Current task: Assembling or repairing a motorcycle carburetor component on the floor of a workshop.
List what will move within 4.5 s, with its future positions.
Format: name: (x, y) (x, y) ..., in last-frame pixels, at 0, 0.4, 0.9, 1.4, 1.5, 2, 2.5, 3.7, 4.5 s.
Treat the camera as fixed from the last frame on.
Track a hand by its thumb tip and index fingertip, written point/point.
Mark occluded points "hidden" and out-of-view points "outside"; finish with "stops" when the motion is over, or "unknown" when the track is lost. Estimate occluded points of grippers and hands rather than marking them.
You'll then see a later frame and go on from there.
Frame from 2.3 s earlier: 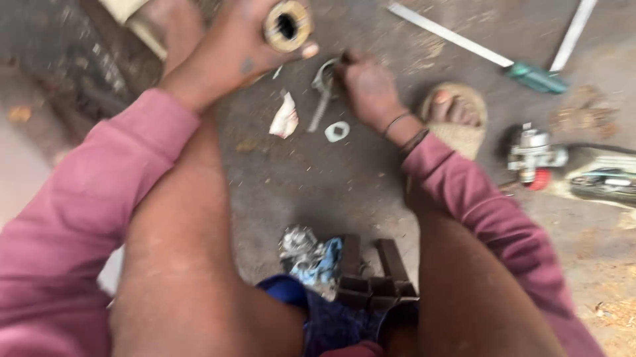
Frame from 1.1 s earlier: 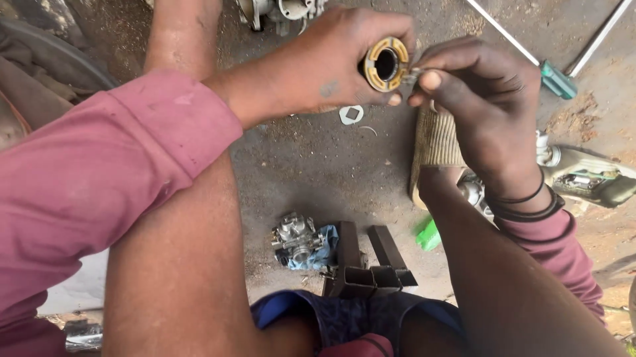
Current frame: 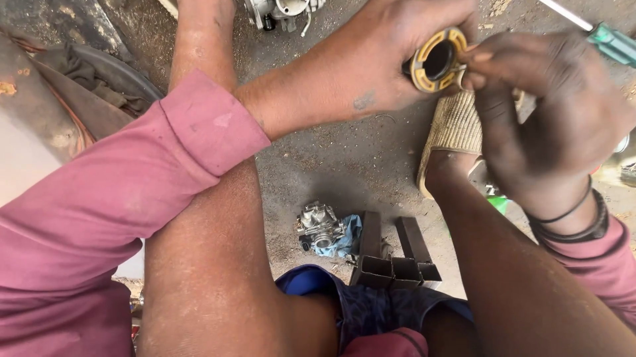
carburetor slide with yellow ring: (438, 60) (447, 41) (451, 30) (442, 61) (438, 67) (441, 79) (444, 37) (418, 10) (440, 71)
small metal needle retainer: (463, 51) (475, 47) (480, 43) (485, 81) (475, 87) (489, 88) (517, 72) (470, 74) (460, 73)
left hand: (474, 90)/(458, 49) (474, 77)/(474, 40) (472, 67)/(461, 27) (466, 99)/(471, 53) (460, 104)/(476, 52) (462, 96)/(468, 63) (478, 57)/(496, 14) (474, 9)/outside (467, 107)/(518, 41)
right hand: (491, 76)/(489, 64) (492, 48)/(492, 37) (495, 92)/(491, 52) (482, 119)/(534, 61) (479, 119)/(542, 55) (477, 130)/(555, 54) (498, 103)/(594, 24) (451, 93)/(504, 41) (465, 101)/(482, 36)

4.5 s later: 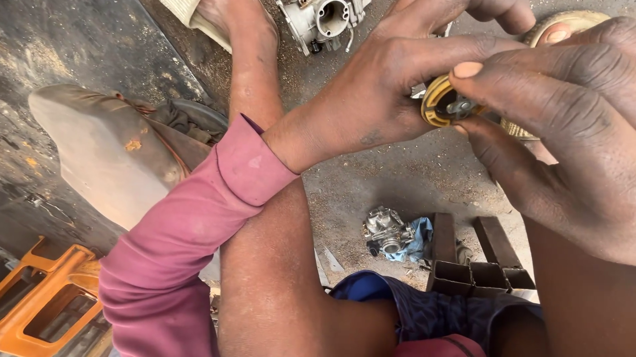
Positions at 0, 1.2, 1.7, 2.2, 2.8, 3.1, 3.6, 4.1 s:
carburetor slide with yellow ring: (449, 100) (463, 77) (460, 76) (452, 73) (459, 74) (461, 74) stops
small metal needle retainer: (461, 107) (508, 85) (579, 63) (472, 85) (476, 84) (474, 85) hidden hidden
left hand: (488, 131)/(532, 62) (509, 101)/(548, 6) (493, 69)/(531, 19) (499, 78)/(522, 2) (495, 81)/(525, 0) (499, 88)/(527, 13) (482, 75)/(518, 1) (497, 82)/(538, 3)
right hand: (480, 128)/(468, 77) (490, 121)/(525, 43) (552, 106)/(619, 45) (472, 117)/(538, 22) (465, 119)/(487, 48) (462, 121)/(480, 64) (475, 127)/(564, 11) (473, 127)/(537, 22)

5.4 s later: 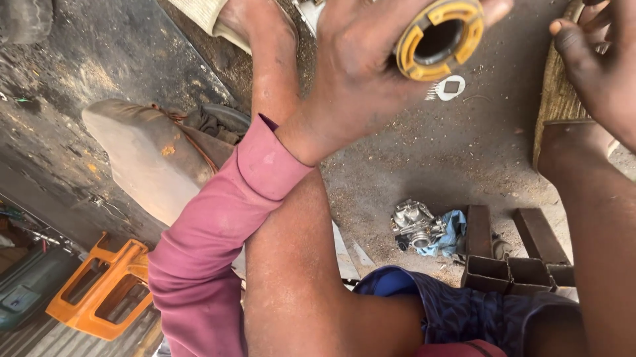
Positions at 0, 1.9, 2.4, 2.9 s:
carburetor slide with yellow ring: (440, 39) (349, 27) (392, 34) hidden
left hand: (478, 37)/(467, 2) (376, 25)/(363, 17) (407, 38)/(384, 27) unknown
right hand: (569, 50)/(586, 28) (611, 43)/(607, 53) (605, 45)/(604, 49) (604, 44)/(604, 51)

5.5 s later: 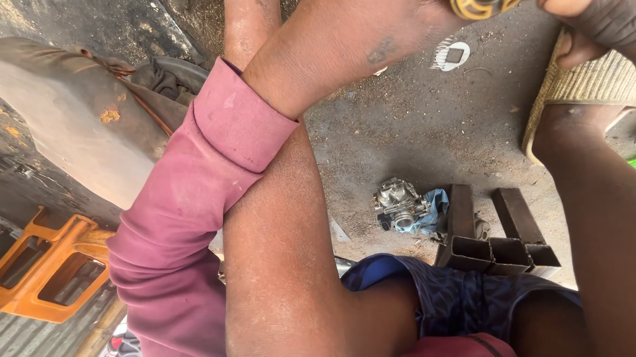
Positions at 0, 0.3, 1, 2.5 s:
carburetor slide with yellow ring: (484, 6) outside outside outside
left hand: (467, 17)/(464, 9) (503, 14)/outside (496, 10)/outside outside

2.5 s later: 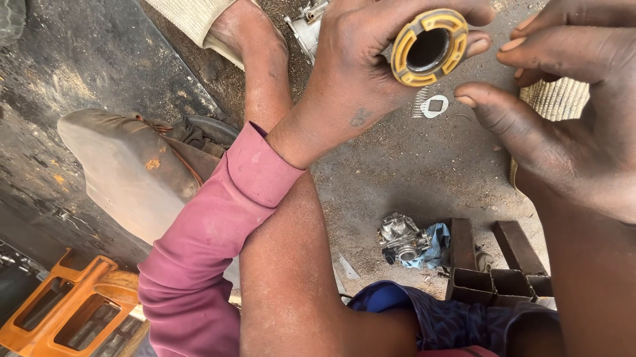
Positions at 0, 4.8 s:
right hand: (474, 107)/(505, 53) (527, 22)/(494, 31)

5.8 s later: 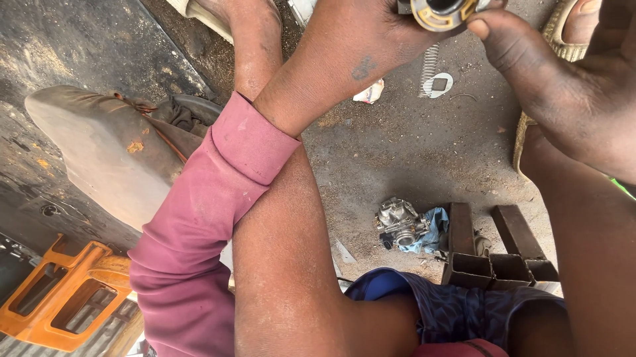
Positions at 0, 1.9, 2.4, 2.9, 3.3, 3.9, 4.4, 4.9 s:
small metal needle retainer: hidden (483, 24) (506, 15) (532, 6) (518, 6) (497, 22) (487, 31) (470, 41)
right hand: (491, 61)/(488, 38) (477, 84)/(504, 48) (524, 19)/(516, 27) (551, 1)/outside (520, 32)/(514, 22) (486, 52)/(497, 20) (478, 62)/(474, 15) (464, 63)/(462, 22)

